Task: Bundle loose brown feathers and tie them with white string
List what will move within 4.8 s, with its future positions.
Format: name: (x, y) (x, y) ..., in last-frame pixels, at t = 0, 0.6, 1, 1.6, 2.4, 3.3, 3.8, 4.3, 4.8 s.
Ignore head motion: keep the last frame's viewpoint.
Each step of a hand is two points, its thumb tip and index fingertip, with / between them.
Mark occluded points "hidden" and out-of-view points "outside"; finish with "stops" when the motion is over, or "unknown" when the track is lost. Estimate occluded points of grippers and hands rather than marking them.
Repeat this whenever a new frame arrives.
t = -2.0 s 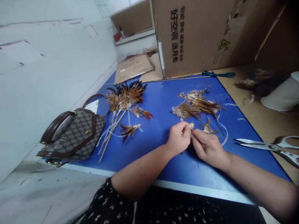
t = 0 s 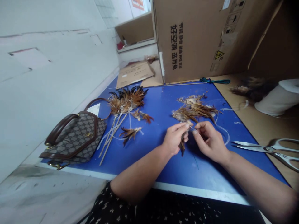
brown feather bundle: (184, 137) (185, 136) (187, 140) (190, 145) (190, 161) (188, 146) (188, 144) stops
left hand: (192, 124)/(194, 125) (191, 124)/(191, 124) (195, 128)/(191, 125) (200, 133)/(195, 134) (208, 155)/(198, 157) (199, 135)/(195, 137) (197, 133)/(192, 135) (196, 132)/(193, 132) (195, 131)/(194, 130)
right hand: (194, 133)/(196, 129) (191, 138)/(190, 136) (197, 133)/(198, 137) (198, 128)/(199, 132) (199, 142)/(199, 142) (199, 137)/(199, 139) (199, 136)/(197, 133) (197, 134)/(196, 135) (198, 133)/(193, 131)

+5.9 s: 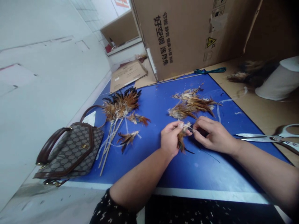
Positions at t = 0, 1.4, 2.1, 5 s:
brown feather bundle: (183, 138) (193, 142) (192, 144) (171, 129)
large metal scissors: (275, 139) (275, 139) (275, 139) (229, 167)
left hand: (185, 123)/(182, 123) (190, 126)/(189, 131) (192, 129)/(194, 135) (177, 117)/(174, 119)
right hand: (194, 134)/(195, 134) (196, 128)/(200, 135) (194, 130)/(197, 135) (232, 170)/(231, 188)

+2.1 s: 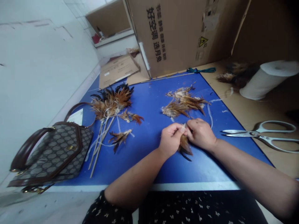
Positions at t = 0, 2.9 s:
brown feather bundle: (184, 141) (165, 127)
large metal scissors: (253, 134) (217, 162)
left hand: (184, 127)/(186, 132) (170, 116)/(168, 118)
right hand: (186, 127)/(189, 133) (219, 163)/(217, 179)

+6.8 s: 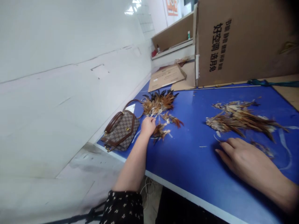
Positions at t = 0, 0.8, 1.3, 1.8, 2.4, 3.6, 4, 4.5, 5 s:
length of white string: (288, 152) (288, 152) outside outside stops
small brown feather tuft: (263, 149) (263, 149) (263, 149) (254, 150) (246, 146) (238, 157) (235, 151) (205, 128) (216, 134)
left hand: (153, 119)/(155, 120) (212, 126)/(215, 125) (215, 129)/(217, 120) (215, 125)/(219, 113) (244, 143)/(242, 138) (245, 155)/(242, 162) (238, 148)/(236, 154) (206, 124)/(206, 124) (217, 133)/(220, 134)
right hand: (216, 150)/(223, 153) (229, 145)/(230, 150) unknown

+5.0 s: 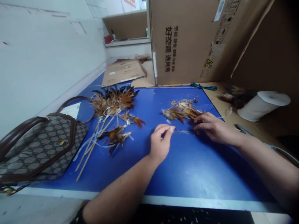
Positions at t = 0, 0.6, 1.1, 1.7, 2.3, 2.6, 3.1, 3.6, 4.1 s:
small brown feather tuft: (172, 129) (174, 130) (175, 130) (178, 136) (177, 139) (176, 134) (175, 131) (174, 132) (171, 128)
bunch of loose brown feathers: hidden hidden hidden hidden hidden (177, 111) (174, 109) (193, 116) (196, 125)
left hand: (172, 128)/(175, 129) (174, 128)/(177, 129) (174, 128)/(177, 128) (179, 131)/(180, 128) (179, 131)/(178, 136) (177, 130)/(177, 132) (175, 127)/(176, 130) (173, 126)/(174, 128) (172, 126)/(173, 126)
right hand: (200, 129)/(192, 131) (189, 120)/(189, 122) (189, 120)/(189, 119) (178, 130)/(180, 127) (180, 136)/(172, 130) (179, 125)/(175, 121) (173, 109)/(172, 110) (191, 112)/(192, 115) (188, 127)/(191, 126)

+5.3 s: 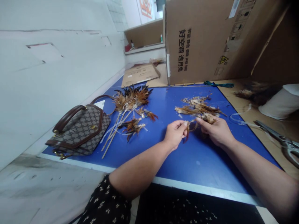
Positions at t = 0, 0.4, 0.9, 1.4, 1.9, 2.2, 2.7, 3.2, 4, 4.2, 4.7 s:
small brown feather tuft: (187, 129) (188, 129) (188, 131) (187, 129) (190, 131) (192, 133) (191, 132) (187, 128) (187, 124) stops
bunch of loose brown feathers: (206, 118) (208, 118) (208, 119) (208, 119) (205, 122) (203, 123) (203, 123) (203, 124) (195, 133) stops
left hand: (189, 121)/(188, 125) (190, 122)/(189, 126) (191, 123)/(190, 127) (188, 121)/(186, 122) (191, 122)/(191, 125) (195, 125)/(194, 129) (194, 125)/(193, 129) (190, 121)/(190, 124) (190, 121)/(191, 121) (190, 121)/(191, 122) (193, 124)/(192, 123)
right hand: (197, 119)/(204, 123) (198, 120)/(207, 124) (197, 119)/(206, 125) (197, 120)/(204, 125) (194, 124)/(199, 128) (193, 125)/(195, 128) (196, 126)/(192, 121) (195, 126)/(192, 125) (190, 136)/(188, 138) (190, 135)/(190, 139) (191, 135)/(194, 141)

